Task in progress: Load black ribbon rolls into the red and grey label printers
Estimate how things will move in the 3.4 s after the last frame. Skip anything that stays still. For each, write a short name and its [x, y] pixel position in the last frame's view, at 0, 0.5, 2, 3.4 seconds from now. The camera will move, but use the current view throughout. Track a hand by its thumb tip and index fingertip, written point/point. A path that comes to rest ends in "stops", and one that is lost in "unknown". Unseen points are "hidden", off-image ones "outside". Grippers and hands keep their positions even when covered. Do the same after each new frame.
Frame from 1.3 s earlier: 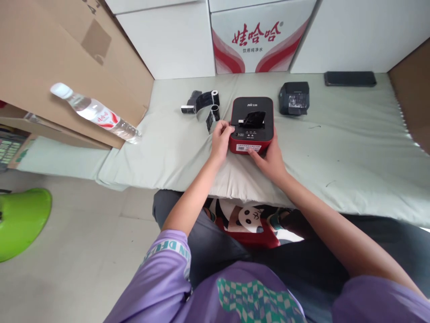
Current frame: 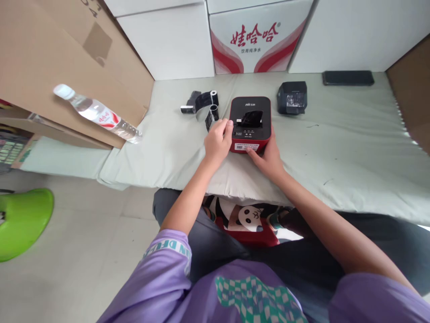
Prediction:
left hand: [233, 120]/[230, 134] [234, 121]/[229, 136] [222, 124]/[230, 127] [223, 124]/[235, 127]
right hand: [246, 150]/[265, 121] [246, 149]/[264, 122] [273, 126]/[269, 114] [248, 123]/[246, 121]

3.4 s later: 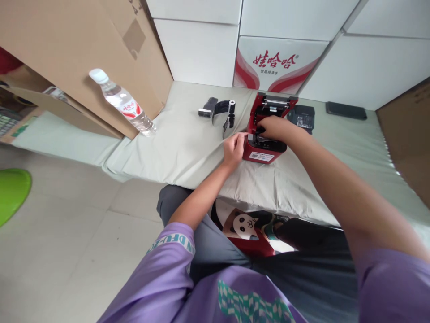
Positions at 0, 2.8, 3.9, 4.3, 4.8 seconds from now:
black ribbon roll: [230, 120] [277, 114] [266, 131] [266, 130] [267, 135]
black ribbon roll: [263, 135] [203, 129] stops
right hand: [260, 135]/[258, 132] [267, 118]/[278, 108] [269, 129]/[263, 124] [267, 130]/[262, 126] [265, 127]/[262, 136]

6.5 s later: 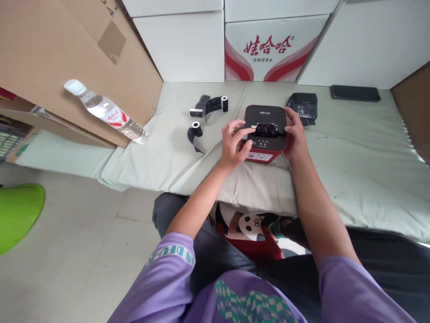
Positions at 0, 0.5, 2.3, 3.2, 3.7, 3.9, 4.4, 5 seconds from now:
red label printer: [265, 133] [264, 134] [264, 91] [263, 93] stops
grey label printer: [304, 108] [304, 108] [304, 108] [300, 106] [278, 146] [276, 149] [279, 151] [269, 156]
black ribbon roll: [266, 130] [265, 85] stops
left hand: [252, 140]/[253, 131] [250, 140]/[250, 126] [256, 110]/[247, 87] [257, 101]/[241, 83] [254, 157]/[263, 149] [252, 158]/[261, 142] [251, 161]/[261, 140] [242, 162]/[255, 142]
right hand: [281, 126]/[282, 109] [284, 120]/[276, 110] [259, 107]/[271, 89] [286, 116]/[313, 101] [264, 159]/[291, 137] [282, 152]/[291, 139] [270, 169]/[287, 141] [267, 173]/[277, 145]

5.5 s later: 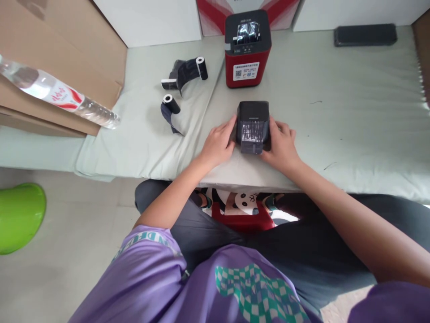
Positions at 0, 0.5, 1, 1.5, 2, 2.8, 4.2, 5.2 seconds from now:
black ribbon roll: [253, 133] [253, 133] [253, 133] [253, 133] [253, 133] [253, 133] [253, 133] [258, 119]
right hand: [255, 148]/[266, 112] [254, 148]/[266, 112] [254, 147]/[265, 114] [258, 147]/[267, 113] [257, 147]/[267, 114] [268, 143]/[265, 117] [261, 105]/[258, 88] [250, 119]/[260, 109]

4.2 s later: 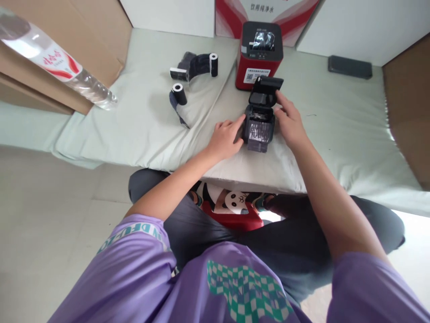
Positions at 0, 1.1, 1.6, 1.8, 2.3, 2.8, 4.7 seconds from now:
grey label printer: [259, 124] [260, 124] [262, 122] [260, 128] [267, 113] [265, 111] [261, 128]
black ribbon roll: [259, 131] [263, 122] [306, 33] [275, 82] [202, 78] [201, 84] [201, 84]
left hand: [238, 138]/[247, 115] [237, 137]/[245, 116] [240, 136]/[246, 122] [240, 136]/[246, 121] [241, 136]/[244, 133] [241, 136]/[246, 125] [242, 135]/[249, 129]
right hand: [266, 109]/[265, 94] [253, 121]/[264, 114] [299, 56]/[291, 64] [269, 66]/[253, 85] [201, 89]/[202, 83] [223, 92]/[220, 80] unknown

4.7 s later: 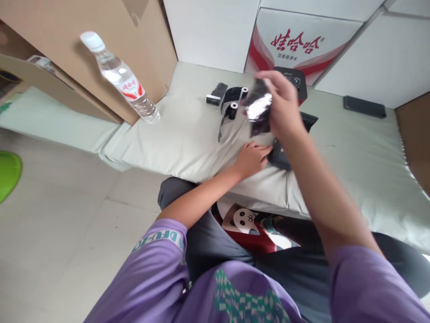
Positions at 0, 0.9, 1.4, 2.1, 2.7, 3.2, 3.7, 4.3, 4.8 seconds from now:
grey label printer: [282, 153] [284, 150] [285, 150] [286, 151] [285, 149] [284, 151] [292, 151] hidden hidden
black ribbon roll: hidden [302, 142] [301, 144] [326, 143] stops
left hand: [263, 157]/[269, 152] [261, 158]/[271, 148] [261, 158]/[270, 148] [261, 159]/[269, 148] [262, 158]/[269, 148] [261, 162]/[269, 149] [263, 167]/[278, 157] [268, 168]/[279, 161] [268, 168]/[279, 159]

